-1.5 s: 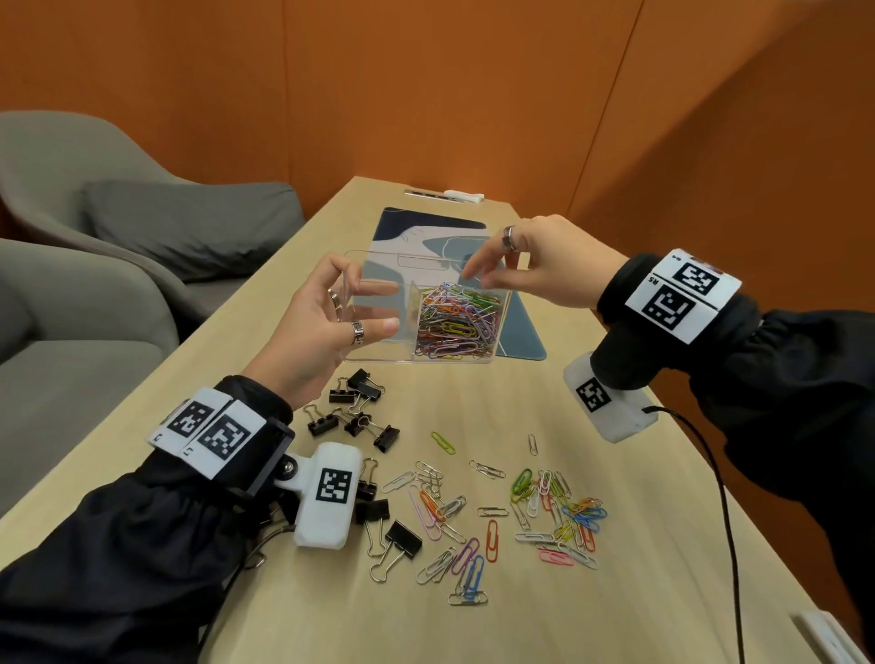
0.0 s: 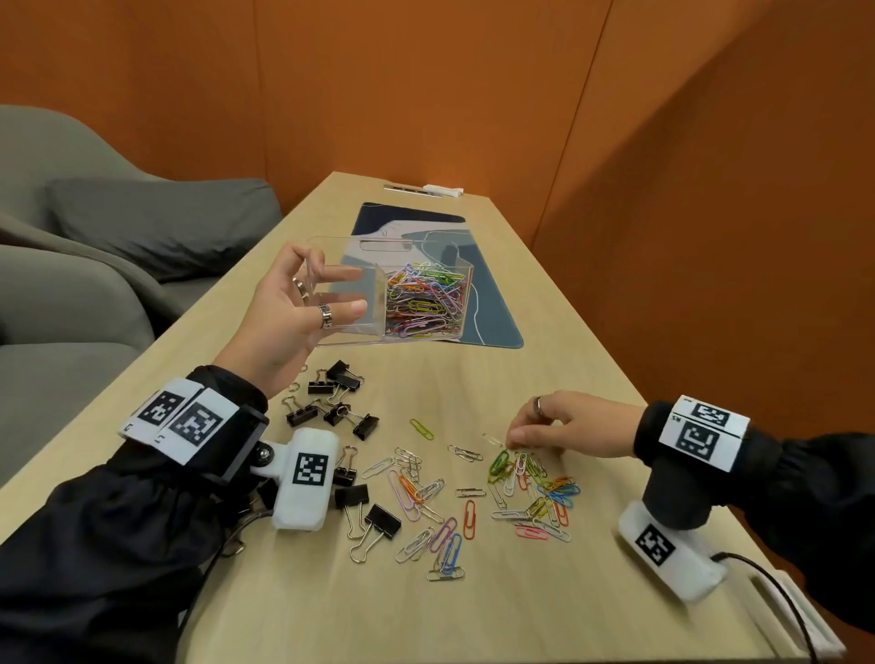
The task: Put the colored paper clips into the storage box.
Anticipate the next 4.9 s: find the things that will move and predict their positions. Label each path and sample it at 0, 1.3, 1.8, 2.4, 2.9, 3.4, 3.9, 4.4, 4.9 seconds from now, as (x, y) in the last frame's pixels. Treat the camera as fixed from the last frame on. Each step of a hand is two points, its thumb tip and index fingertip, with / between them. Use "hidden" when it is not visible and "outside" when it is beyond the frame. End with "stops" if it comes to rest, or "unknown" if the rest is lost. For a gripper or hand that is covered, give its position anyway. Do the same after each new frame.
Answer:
clear plastic storage box: (390, 292) (391, 297) (396, 299) (399, 301) (397, 300) (394, 299) (392, 295) (352, 267) (357, 273)
bunch of green, white and pink paper clips: (514, 470) (494, 447) (484, 246) (426, 260) (413, 270) hidden hidden hidden hidden
left hand: (361, 309)/(319, 277) (363, 314)/(324, 281) (365, 318)/(329, 285) (372, 318)/(332, 286) (371, 319)/(332, 287) (368, 316)/(328, 286) (365, 313)/(326, 282) (326, 288)/(282, 261) (330, 289)/(287, 261)
right hand: (509, 434)/(506, 446) (482, 451)/(498, 452) (473, 271)/(479, 280) (408, 269)/(412, 250) (414, 269)/(408, 261) (412, 259)/(396, 268) (418, 257)/(399, 269) (420, 345)/(424, 359) (442, 475)/(414, 465)

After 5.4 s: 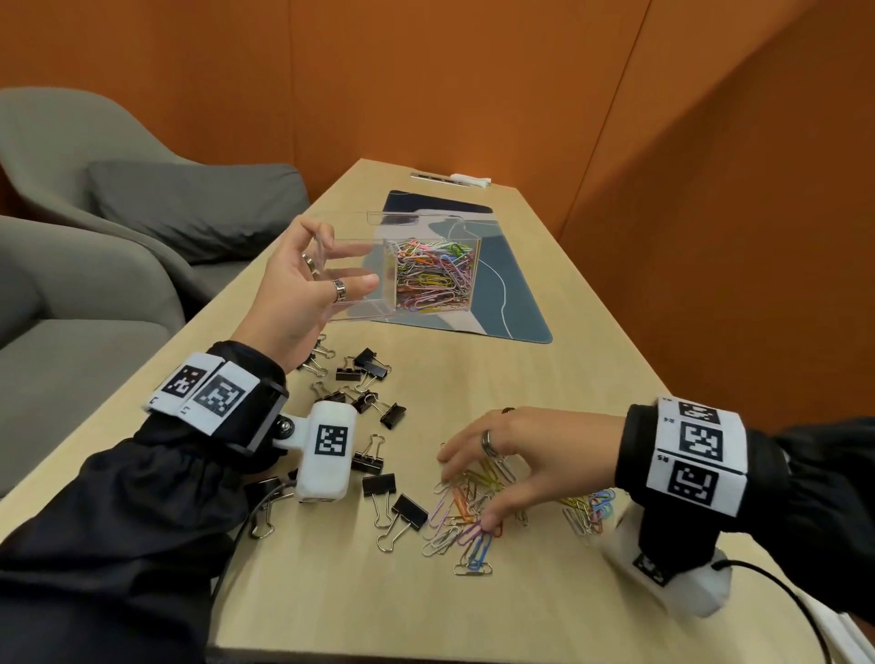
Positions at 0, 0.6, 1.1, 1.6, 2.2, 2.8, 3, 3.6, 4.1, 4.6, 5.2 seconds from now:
clear plastic storage box: (398, 266) (402, 272) (404, 270) (414, 278) (420, 280) (404, 271) (407, 271) (410, 277) (412, 280) stops
bunch of pink and orange paper clips: (458, 505) (442, 514) (469, 443) (490, 230) (450, 246) hidden hidden hidden hidden hidden hidden
bunch of blue, red and silver paper clips: (477, 546) (477, 546) (477, 546) (477, 546) (477, 546) (477, 546) (477, 546) (477, 546) (486, 526) (482, 511) (501, 514)
black binder clip: (407, 516) (407, 516) (407, 516) (407, 516) (407, 516) (407, 516) (407, 516) (407, 516) (407, 516) (416, 485) (419, 482)
left hand: (370, 283)/(330, 251) (375, 286)/(337, 256) (378, 291)/(339, 258) (384, 299)/(349, 263) (390, 299)/(355, 267) (378, 287)/(337, 256) (379, 289)/(340, 258) (387, 295)/(345, 262) (386, 296)/(348, 263) (388, 299)/(351, 265) (390, 302)/(356, 266)
right hand: (471, 519)/(429, 464) (441, 518)/(428, 498) (467, 451)/(466, 444) (490, 236)/(487, 233) (451, 231)/(437, 205) (445, 293)/(415, 279) (471, 506)/(413, 468) (470, 590)/(418, 522) (437, 541)/(413, 512) (435, 513)/(423, 481) (466, 519)/(449, 503)

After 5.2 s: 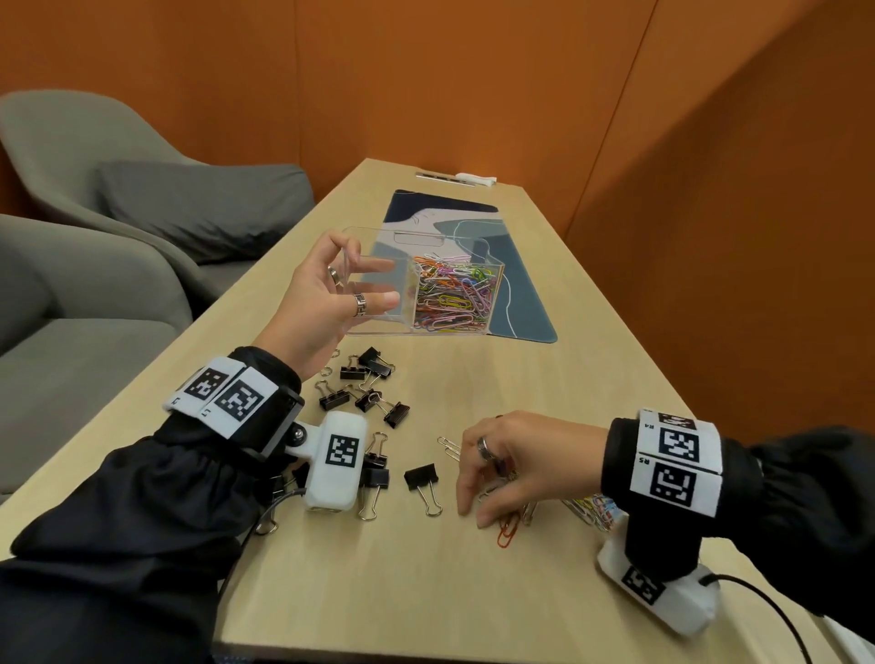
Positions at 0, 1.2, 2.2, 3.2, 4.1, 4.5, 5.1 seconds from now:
bunch of blue, red and silver paper clips: (503, 513) (500, 503) (490, 302) hidden hidden hidden hidden
bunch of blue, orange and yellow paper clips: (599, 511) (599, 511) (599, 511) (599, 511) (582, 478) (558, 374) (472, 251)
right hand: (469, 518)/(453, 503) (491, 541)/(459, 500) (492, 310)/(493, 308) (544, 275)/(542, 288) (576, 490)/(572, 475) (555, 391)/(551, 385) (471, 264)/(477, 247)

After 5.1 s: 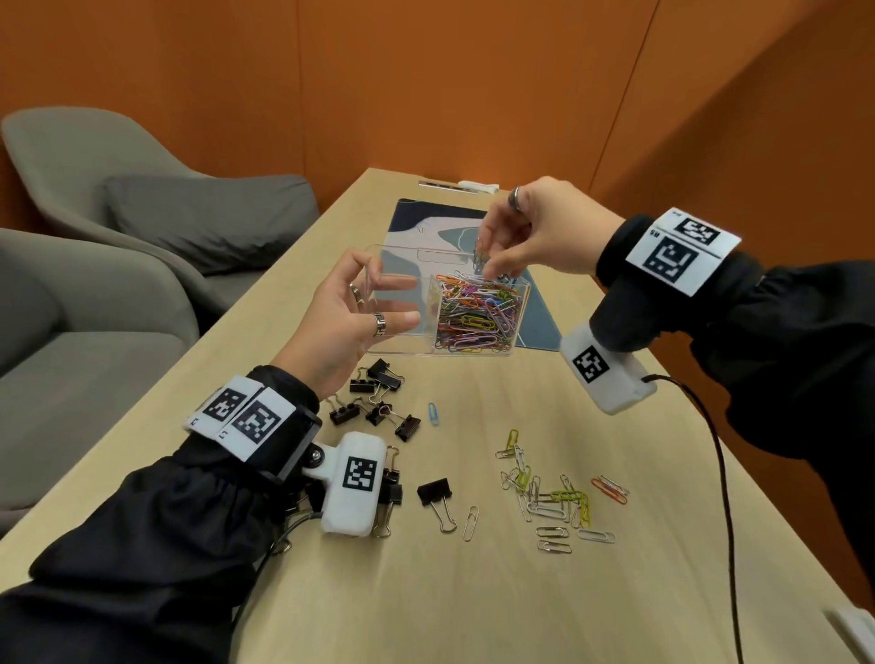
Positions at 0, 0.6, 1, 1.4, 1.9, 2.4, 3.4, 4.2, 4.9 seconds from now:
clear plastic storage box: (444, 303) (444, 304) (433, 294) (435, 296) (438, 302) (438, 303) (446, 306) (428, 292) (432, 301)
bunch of red and yellow paper clips: (610, 489) (610, 489) (610, 489) (610, 489) (586, 521) (561, 495) (497, 269) hidden hidden
bunch of silver and yellow-green paper clips: (533, 490) (533, 490) (533, 490) (533, 490) (533, 490) (533, 490) (533, 490) (533, 490) (529, 518)
left hand: (414, 320)/(379, 285) (415, 321)/(380, 286) (404, 312)/(365, 280) (408, 314)/(369, 282) (412, 318)/(374, 284) (412, 320)/(375, 286) (417, 323)/(380, 288) (407, 310)/(362, 277) (406, 316)/(368, 282)
right hand: (480, 276)/(486, 259) (471, 278)/(475, 276) (494, 245)/(509, 255) (585, 459)/(593, 465) (575, 564)/(547, 500) (553, 500)/(548, 490) (476, 260)/(482, 244) (514, 382)/(502, 393) (523, 539)/(505, 504)

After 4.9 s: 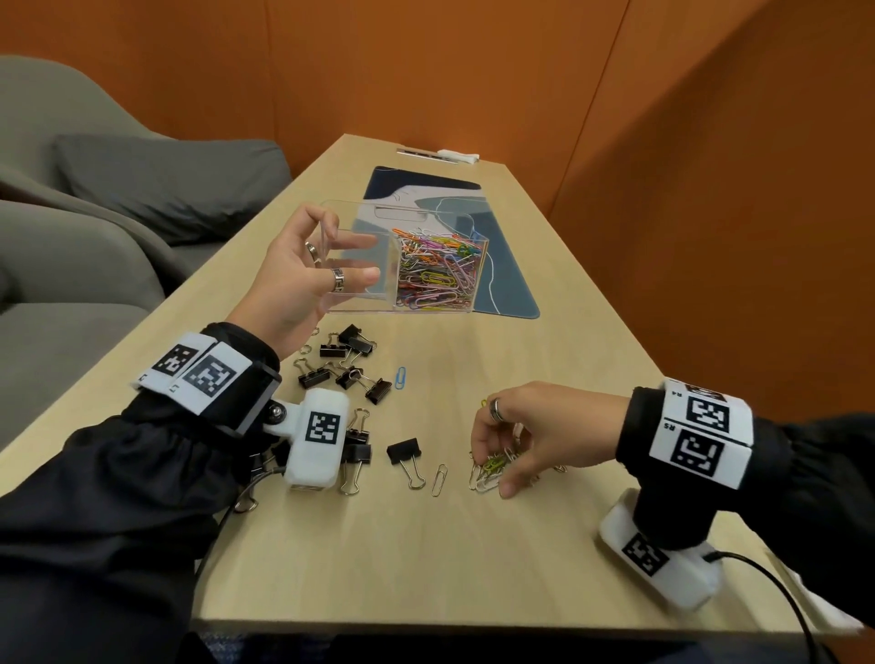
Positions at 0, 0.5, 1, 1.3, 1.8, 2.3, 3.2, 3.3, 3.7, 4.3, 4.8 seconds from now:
clear plastic storage box: (402, 260) (407, 259) (407, 260) (412, 263) (411, 261) (409, 261) (348, 224) (350, 226) (360, 229) (381, 242) (395, 251)
bunch of silver and yellow-green paper clips: (494, 468) (485, 430) (512, 246) (456, 228) (456, 229) hidden hidden hidden hidden hidden hidden
light blue paper clip: (401, 376) (401, 376) (401, 376) (401, 376) (401, 376) (401, 376) (399, 379) (401, 381) (409, 387) (480, 371) (513, 425)
left hand: (375, 276)/(334, 239) (377, 277)/(338, 240) (379, 279)/(340, 243) (382, 282)/(344, 244) (381, 280)/(343, 243) (381, 278)/(341, 243) (326, 244)/(279, 213) (330, 246)/(285, 215) (340, 251)/(294, 219) (354, 261)/(314, 226) (368, 272)/(330, 237)
right hand: (491, 493)/(475, 461) (479, 424)/(478, 424) (490, 236)/(490, 238) (454, 216)/(448, 220) (448, 209)/(440, 213) (427, 216)/(419, 219) (393, 363)/(383, 357) (388, 379)/(377, 368) (403, 386)/(399, 376) (470, 362)/(477, 373) (507, 436)/(508, 411)

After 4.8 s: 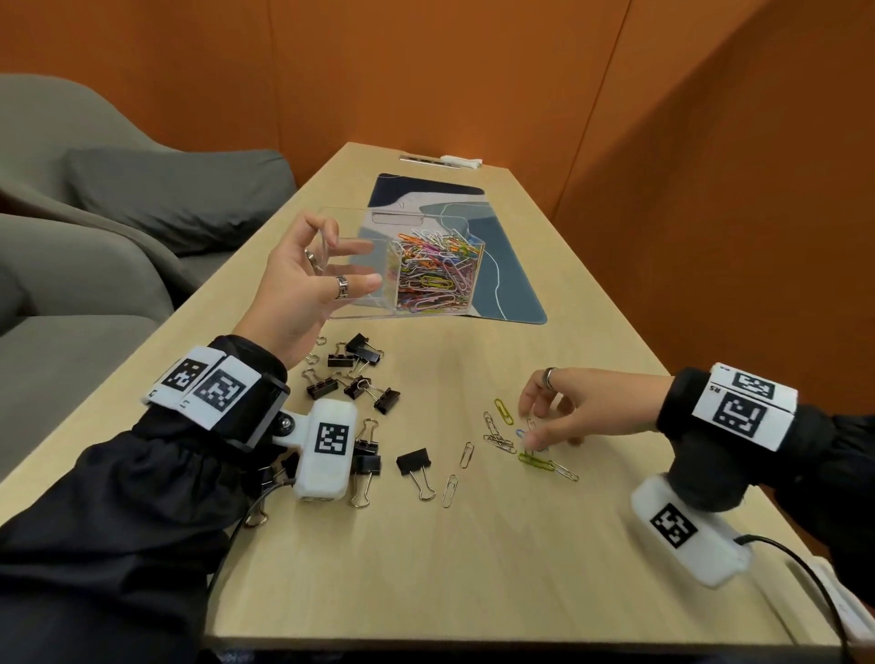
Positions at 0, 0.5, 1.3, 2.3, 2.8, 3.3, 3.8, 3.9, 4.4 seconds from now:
light blue paper clip: (522, 434) (513, 433) (514, 348) hidden hidden hidden hidden hidden hidden
bunch of green and silver paper clips: (536, 460) (527, 439) (524, 347) hidden hidden hidden hidden hidden hidden
silver paper clip: (565, 472) (565, 472) (565, 472) (565, 472) (559, 471) (552, 452) hidden hidden hidden
right hand: (517, 445)/(517, 419) (517, 438)/(510, 434) (522, 358)/(520, 354) (546, 458)/(533, 427) (545, 476)/(554, 466) (546, 458)/(557, 450) (533, 441)/(539, 440) (533, 440)/(541, 440) (496, 417)/(494, 408)

